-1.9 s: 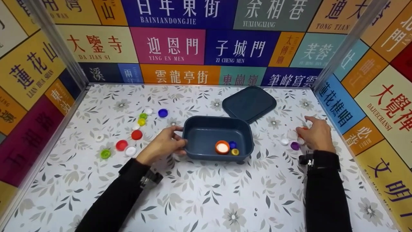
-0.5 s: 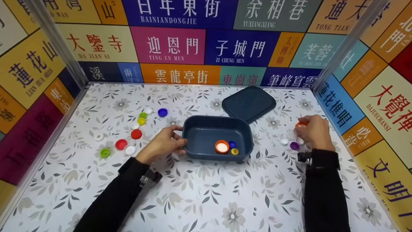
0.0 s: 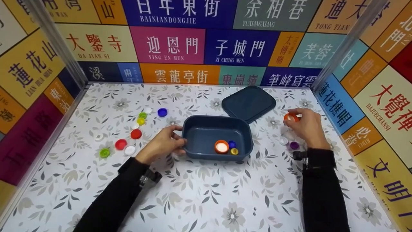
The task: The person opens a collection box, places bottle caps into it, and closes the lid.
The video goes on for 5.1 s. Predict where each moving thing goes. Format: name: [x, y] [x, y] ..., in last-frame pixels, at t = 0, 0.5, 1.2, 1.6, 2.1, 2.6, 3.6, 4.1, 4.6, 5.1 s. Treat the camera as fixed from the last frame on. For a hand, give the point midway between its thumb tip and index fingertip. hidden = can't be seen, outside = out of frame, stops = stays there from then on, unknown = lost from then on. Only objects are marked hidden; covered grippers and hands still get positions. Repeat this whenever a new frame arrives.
orange bottle cap with white liner: [290, 119] [277, 115] [244, 121] [232, 130] [231, 132] [227, 134] stops
right hand: [290, 114] [276, 111] [243, 119] [231, 128] [229, 131] [227, 133] [264, 116] [299, 125] [309, 140] [305, 142]

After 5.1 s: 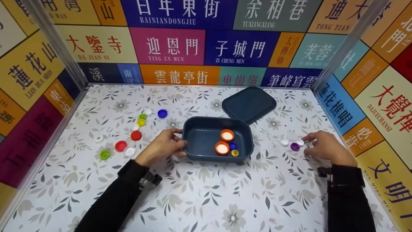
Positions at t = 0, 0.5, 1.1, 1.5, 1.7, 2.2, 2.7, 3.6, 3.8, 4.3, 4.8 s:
small white bottle cap: [308, 146] [306, 144] [303, 136] [291, 131] [282, 128] [254, 126] [238, 133] [238, 141] stops
right hand: [306, 143] [307, 142] [303, 133] [291, 128] [283, 127] [257, 124] [239, 132] [240, 132] [243, 127] [265, 120] [281, 128]

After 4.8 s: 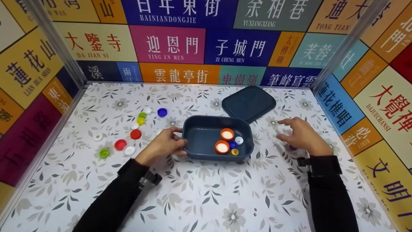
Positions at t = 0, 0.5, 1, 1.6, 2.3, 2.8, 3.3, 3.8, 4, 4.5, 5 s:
white bottle cap: [284, 141] [284, 141] [283, 139] [280, 136] [260, 126] [225, 132] [208, 141] [208, 146] stops
right hand: [280, 127] [283, 137] [282, 138] [280, 134] [257, 125] [225, 133] [209, 141] [209, 145] [209, 144] [209, 138] [216, 133]

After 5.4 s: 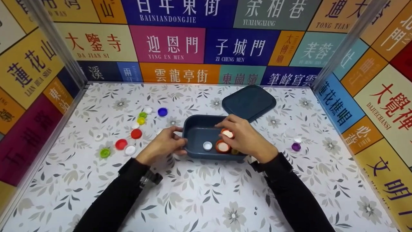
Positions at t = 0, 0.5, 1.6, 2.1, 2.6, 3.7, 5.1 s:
translucent bottle cap: [290, 133] [290, 133] [290, 133] [290, 133] [291, 131] [286, 128] [218, 134]
right hand: [222, 129] [245, 120] [291, 125] [292, 128] [292, 128] [286, 125] [222, 132]

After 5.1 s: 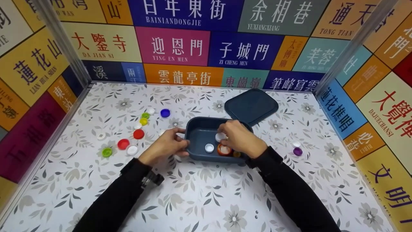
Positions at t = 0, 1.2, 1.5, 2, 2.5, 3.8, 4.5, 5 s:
white bottle cap: [297, 144] [297, 144] [297, 144] hidden hidden [293, 140] [246, 126] [210, 135]
right hand: [224, 134] [237, 129] [252, 126] [281, 125] [297, 135] [293, 136] [245, 123] [210, 133]

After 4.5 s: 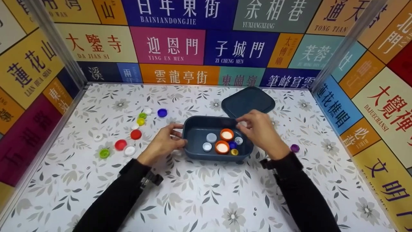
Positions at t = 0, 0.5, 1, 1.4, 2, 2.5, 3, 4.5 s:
white bottle cap: [243, 124] [208, 134] [196, 145] stops
right hand: [242, 121] [207, 132] [197, 141] [198, 137] [207, 130] [227, 125] [252, 122] [290, 143]

